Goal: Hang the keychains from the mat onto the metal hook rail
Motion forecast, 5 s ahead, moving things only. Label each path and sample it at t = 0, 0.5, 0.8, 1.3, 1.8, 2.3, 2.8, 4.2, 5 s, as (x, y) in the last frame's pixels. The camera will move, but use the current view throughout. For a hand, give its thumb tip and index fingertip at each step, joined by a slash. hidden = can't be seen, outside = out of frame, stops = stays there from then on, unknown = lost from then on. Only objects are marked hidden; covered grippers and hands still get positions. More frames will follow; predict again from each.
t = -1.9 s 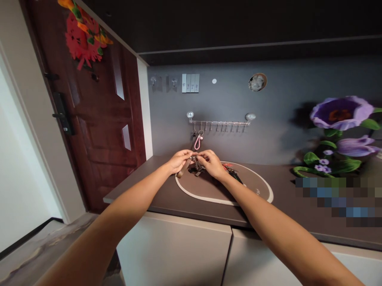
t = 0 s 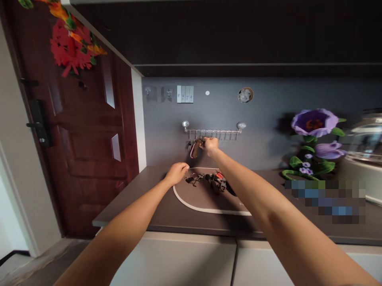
keychain with black-headed key: (190, 180) (190, 180) (190, 180) (190, 180) (190, 180) (193, 181) (192, 178) (195, 173) (204, 162)
left hand: (188, 167)/(190, 172) (188, 168)/(190, 173) (189, 169)/(191, 171) (190, 174)/(192, 173) (185, 178)/(190, 177) (187, 176)/(187, 178) (187, 169)/(188, 171) (192, 165)/(191, 165) (192, 171)/(193, 173)
right hand: (204, 138)/(203, 138) (203, 142)/(203, 143) (204, 145)/(203, 145) (204, 156)/(203, 153) (199, 170)/(196, 168) (197, 172)/(194, 172) (196, 173)/(193, 173) (196, 166)/(194, 168) (205, 157)/(204, 159)

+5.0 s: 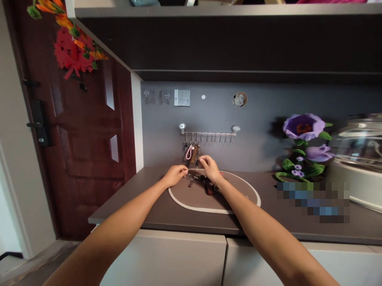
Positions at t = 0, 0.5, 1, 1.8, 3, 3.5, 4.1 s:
keychain with black-headed key: (198, 163) (203, 147) stops
left hand: (187, 171)/(189, 173) (188, 173)/(189, 176) (188, 173)/(189, 175) (186, 172)/(188, 171) (189, 174)/(188, 176) (192, 170)/(192, 172) (196, 167)/(197, 168)
right hand: (200, 158)/(199, 160) (206, 142)/(204, 142) unknown

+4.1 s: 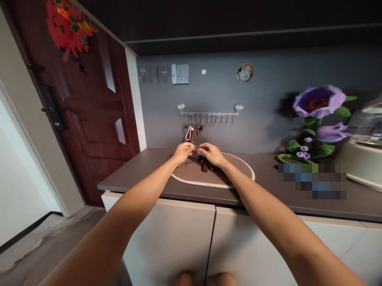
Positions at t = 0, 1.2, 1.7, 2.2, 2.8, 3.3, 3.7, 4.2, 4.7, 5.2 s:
small silver key ring: (195, 151) (204, 145) (209, 131) (208, 127) (208, 128) (209, 131) (209, 130) stops
left hand: (194, 146)/(195, 147) (194, 147)/(196, 151) (195, 149)/(196, 153) (195, 149)/(196, 153) (195, 149)/(196, 152) (194, 150)/(197, 151) (194, 150)/(196, 150) (195, 152)/(197, 152) (197, 157)/(199, 159) (195, 159)/(194, 161)
right hand: (200, 149)/(198, 148) (205, 141)/(206, 144) (212, 125)/(212, 127) (211, 120)/(210, 121) (211, 123)/(210, 124) (210, 127)/(209, 127) (209, 128)/(208, 128) (209, 145)/(207, 144) (205, 152)/(203, 153) (205, 153)/(203, 154)

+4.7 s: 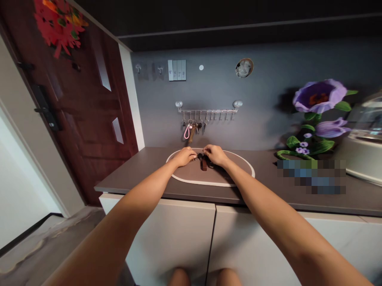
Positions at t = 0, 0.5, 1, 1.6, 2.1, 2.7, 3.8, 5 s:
bunch of silver keys: (194, 156) (192, 156) (192, 156) (192, 157) (192, 152) (196, 148) (202, 147) (212, 128)
left hand: (196, 156)/(198, 157) (194, 157)/(193, 159) (188, 157)/(189, 159) (187, 160)/(186, 162) (186, 151)/(190, 151) (190, 143)/(193, 145) (196, 147)/(197, 151) (194, 150)/(194, 154)
right hand: (204, 151)/(203, 151) (204, 152)/(202, 152) (204, 152)/(202, 153) (204, 152)/(202, 153) (203, 152)/(201, 152) (201, 147)/(199, 147) (206, 142)/(206, 144) (216, 120)/(215, 123)

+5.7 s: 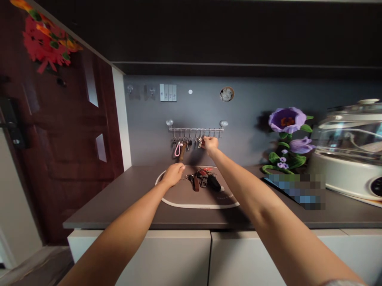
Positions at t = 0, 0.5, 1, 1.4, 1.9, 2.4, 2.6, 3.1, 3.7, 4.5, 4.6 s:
left hand: (184, 167)/(184, 172) (182, 167)/(183, 171) (183, 169)/(184, 171) (187, 175)/(187, 177) (188, 179)/(188, 179) (186, 177)/(186, 180) (185, 176)/(185, 179) (180, 171)/(183, 172) (184, 164)/(184, 166) (188, 162)/(187, 165) (189, 164)/(188, 166)
right hand: (204, 137)/(204, 138) (203, 140)/(203, 140) (203, 147)/(203, 144) (201, 163)/(199, 162) (199, 169)/(196, 168) (199, 169)/(196, 168) (199, 169)/(196, 168) (199, 169)/(195, 168) (195, 168)/(192, 166) (195, 164)/(194, 167) (196, 163)/(196, 165)

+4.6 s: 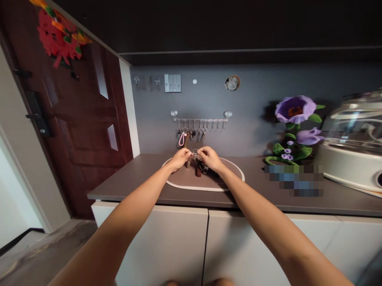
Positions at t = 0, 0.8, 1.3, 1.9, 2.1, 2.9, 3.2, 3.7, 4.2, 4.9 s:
keychain with small tag: (192, 158) (200, 153) (210, 141) (208, 135) (208, 136) stops
left hand: (192, 152)/(191, 155) (192, 155)/(193, 156) (191, 155)/(193, 159) (190, 156)/(191, 159) (189, 155)/(190, 160) (192, 157)/(192, 161) (193, 156)/(194, 159) (197, 155)/(199, 157) (200, 160)/(200, 161) (199, 157)/(200, 159)
right hand: (198, 151)/(198, 154) (204, 147)/(203, 149) (212, 133)/(212, 135) (213, 127)/(211, 128) (212, 128)/(210, 130) unknown

